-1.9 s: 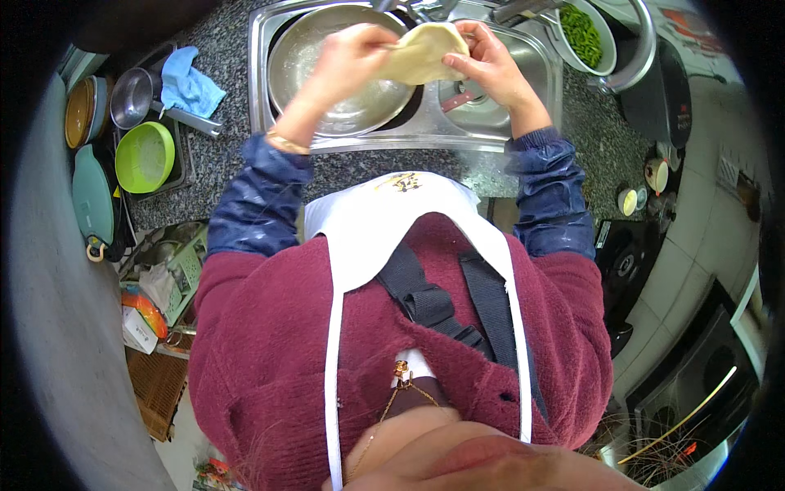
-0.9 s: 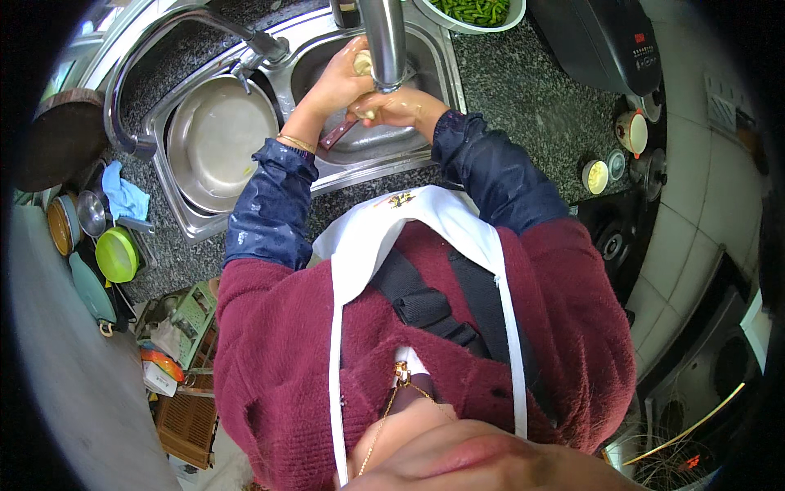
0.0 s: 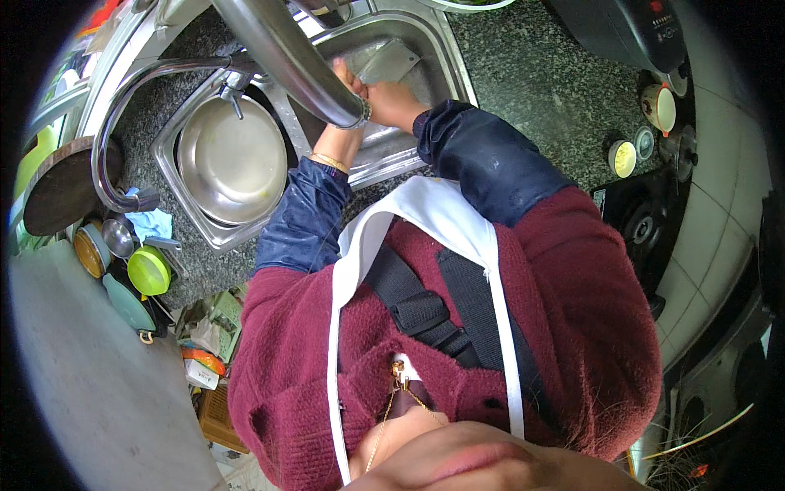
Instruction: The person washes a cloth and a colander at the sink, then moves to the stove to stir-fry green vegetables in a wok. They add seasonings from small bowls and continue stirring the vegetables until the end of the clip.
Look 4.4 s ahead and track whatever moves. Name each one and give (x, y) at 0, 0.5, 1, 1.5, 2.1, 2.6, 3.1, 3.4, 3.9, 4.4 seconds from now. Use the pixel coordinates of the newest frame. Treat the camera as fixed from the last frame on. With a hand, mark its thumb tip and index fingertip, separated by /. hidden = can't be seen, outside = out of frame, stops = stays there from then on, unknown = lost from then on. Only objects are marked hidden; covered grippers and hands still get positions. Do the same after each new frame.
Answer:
pale yellow cloth: (403, 79) (426, 87) (521, 84) stops
cleaver with reddish handle: (388, 65) (389, 71) (356, 107) (372, 112) (355, 101) (397, 109) (398, 125) (386, 116) (378, 108) (405, 107)
left hand: (337, 61)/(346, 83) (365, 129)/(350, 113) (386, 176)/(391, 164) (241, 158)/(243, 159) (402, 156)/(397, 111) (433, 182)/(437, 132) (242, 147)/(241, 146) (288, 123)/(308, 115) (341, 122)/(330, 97) (375, 30)/outside
right hand: (363, 104)/(369, 104) (436, 109)/(441, 87) (378, 162)/(374, 156) (402, 174)/(412, 158) (386, 155)/(397, 143) (439, 195)/(450, 179) (427, 185)/(439, 170) (414, 171)/(428, 160) (403, 164)/(414, 149) (423, 144)/(408, 149)

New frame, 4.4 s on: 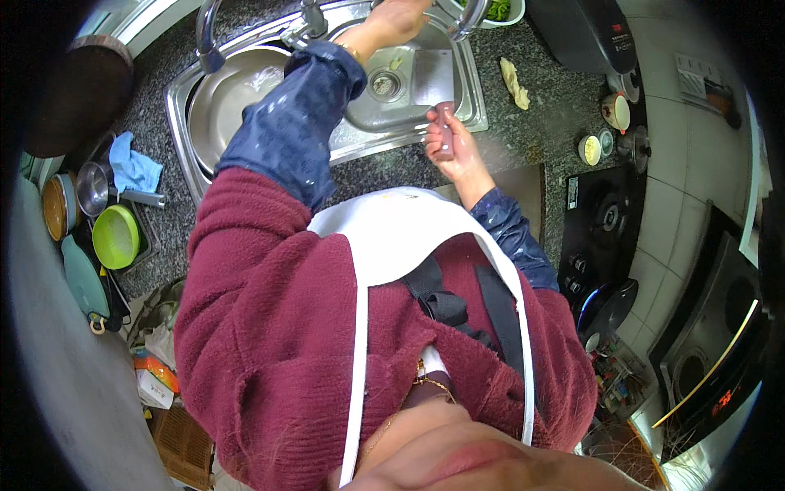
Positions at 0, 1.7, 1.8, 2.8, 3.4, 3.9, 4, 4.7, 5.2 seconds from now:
pale yellow cloth: (514, 83) (514, 83) (514, 83) (514, 83) (514, 83) (514, 83) (514, 83) (514, 83) (531, 164)
cleaver with reddish handle: (434, 83) (446, 91) (453, 109) (547, 425) (597, 418) (595, 420) (599, 415) hidden hidden
left hand: (423, 22)/(432, 0) (353, 71)/(353, 56) (351, 82)/(352, 67) (544, 200)/(552, 192) (479, 255)/(479, 230) (496, 275)/(489, 263) (489, 276)/(482, 265) (501, 151)/(507, 144) (526, 157)/(523, 153)
right hand: (447, 112)/(432, 117) (464, 143)/(471, 125) (463, 149)/(471, 132) (534, 417)/(532, 421) (593, 417)/(592, 416) (585, 415)/(581, 413) (584, 411)/(580, 411) (568, 289)/(568, 282) (529, 187)/(525, 181)

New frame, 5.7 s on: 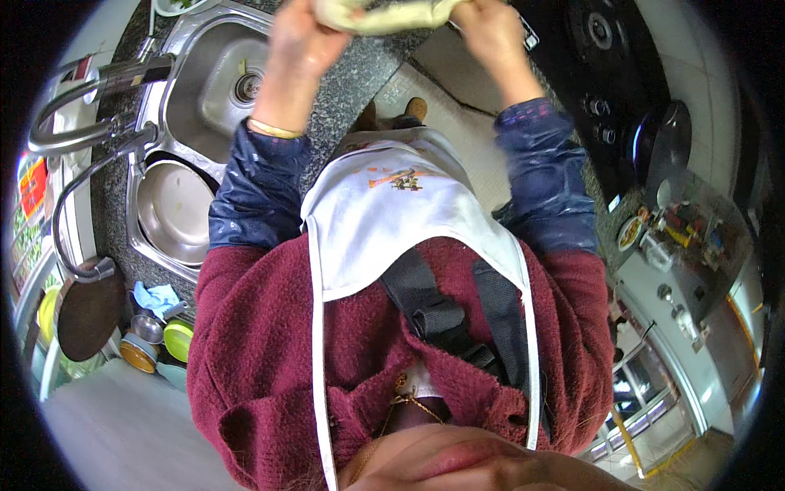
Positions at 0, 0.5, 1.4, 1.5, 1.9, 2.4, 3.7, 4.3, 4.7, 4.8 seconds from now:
pale yellow cloth: (386, 15) (465, 44) (459, 55) (473, 58) (561, 131) (551, 103) outside stops
white colander of green peppers: (179, 4) (179, 4) (179, 4) (179, 4) (179, 4) (179, 4) outside (554, 76) (623, 126) (638, 114)
small bowl of minced garlic: outside outside outside outside outside outside outside (571, 99) (605, 211) (606, 215)
left hand: outside (444, 48)/(458, 26) (445, 16)/(450, 12) (454, 7)/(457, 5) (594, 135)/(574, 162) (591, 96)/(584, 101) (227, 7)/(221, 13) (436, 59)/(437, 42) (543, 91)/(533, 75) (564, 70)/(554, 61)
right hand: (463, 10)/(456, 12) (498, 38)/(489, 44) (519, 77)/(526, 70) (533, 92)/(540, 84) (567, 123)/(562, 118) (581, 88)/(559, 88) outside (553, 111)/(577, 81) (592, 215)/(614, 199) (594, 219)/(616, 205)

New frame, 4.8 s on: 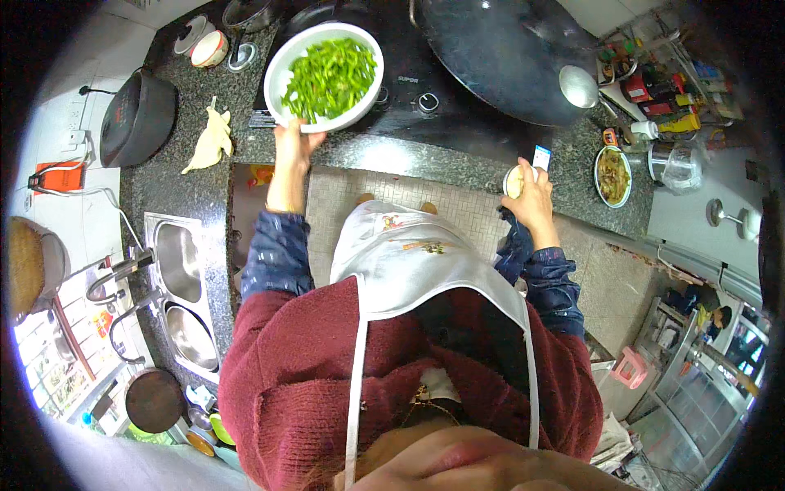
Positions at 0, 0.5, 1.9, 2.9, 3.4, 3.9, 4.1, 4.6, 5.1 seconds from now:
white colander of green peppers: (325, 79) (320, 27) stops
small bowl of minced garlic: (515, 182) (516, 165) (526, 149) stops
metal spatula with wooden handle: (602, 101) (602, 101) (594, 83) (580, 77) stops
small glass spice jar with orange label: (610, 136) (610, 136) (610, 136) (566, 205) (516, 211) (521, 197) (528, 190) (545, 179) (569, 146)
small round black and gold jar lid: hidden hidden (642, 144) (598, 207) (559, 216) (569, 181) stops
left hand: (301, 115)/(304, 111) (300, 52)/(302, 51) (469, 195)/(459, 182) (587, 239)/(583, 188) (523, 249)/(526, 215) (523, 224)/(524, 191) (522, 194)/(527, 180) (544, 194)/(552, 163) (581, 166)/(570, 137)
right hand: (508, 199)/(522, 159) (503, 183)/(516, 146) (630, 103)/(633, 100) (588, 205)/(594, 187) (545, 224)/(553, 202) (555, 168)/(533, 160) (543, 167)/(527, 169) (572, 162)/(562, 157) (619, 213)/(615, 207)

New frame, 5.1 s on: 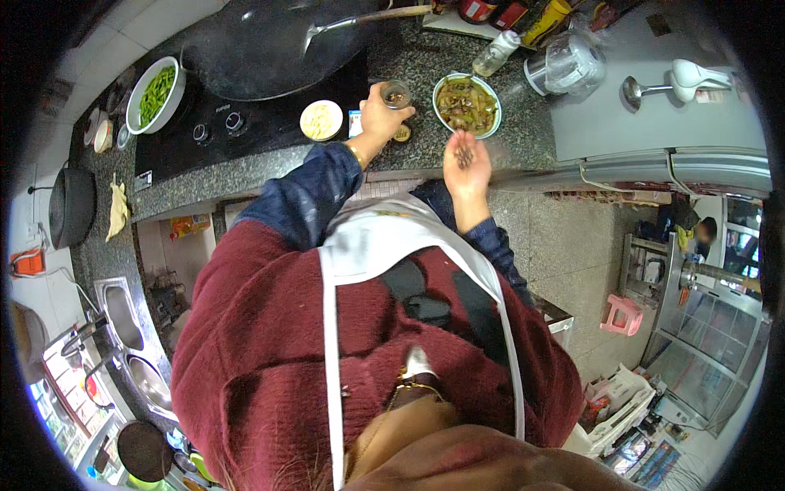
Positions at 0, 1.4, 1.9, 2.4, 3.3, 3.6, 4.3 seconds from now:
handful of minced garlic and peppercorns: hidden hidden hidden hidden hidden (216, 146) (305, 124)
left hand: (412, 111)/(387, 87) (354, 124)/(340, 125) (334, 96)/(328, 107) (371, 112)/(360, 108) (213, 117)/(209, 119) (145, 125)/(149, 126) (144, 124)/(147, 122)
right hand: (481, 142)/(469, 138) (394, 126)/(385, 135) (366, 111)/(357, 116) (350, 92)/(334, 93) (224, 114)/(211, 117) (218, 125)/(206, 126) (334, 103)/(321, 98)

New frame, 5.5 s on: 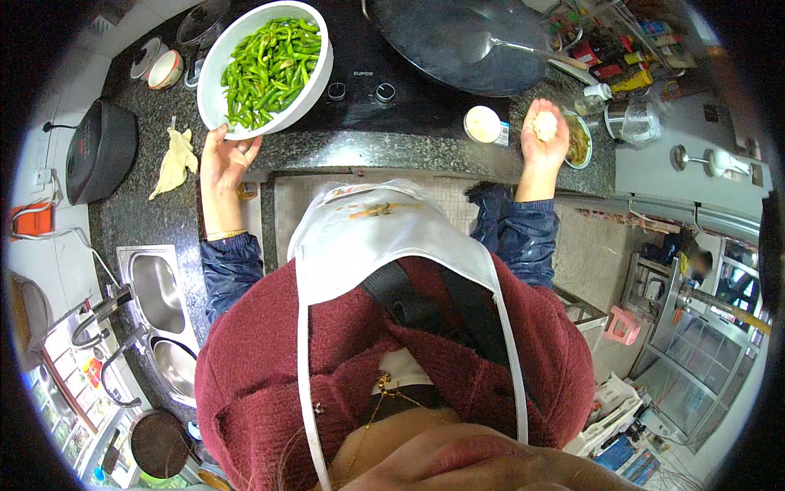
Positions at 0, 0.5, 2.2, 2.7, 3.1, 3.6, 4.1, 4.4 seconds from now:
white colander of green peppers: (265, 70) (260, 82) (277, 111) (276, 114) (272, 120) (290, 64) outside outside
metal spatula with wooden handle: (525, 49) (525, 49) (525, 49) (525, 49) (533, 49) (491, 35) (488, 63) (487, 67)
handful of minced garlic and peppercorns: (545, 125) (519, 82) (448, 45) (448, 45) (448, 45) (446, 47) (465, 62) (465, 62)
left hand: (224, 127)/(234, 116) (224, 135)/(234, 127) (233, 168)/(243, 156) (235, 173)/(247, 161) (230, 187)/(239, 173) (232, 118)/(247, 107) outside outside
right hand: (559, 116)/(556, 108) (532, 67)/(521, 64) (479, 111)/(476, 121) (531, 53)/(513, 53) (595, 54)/(591, 54) (547, 52)/(544, 36) (503, 96)/(505, 81) (498, 90)/(500, 75)

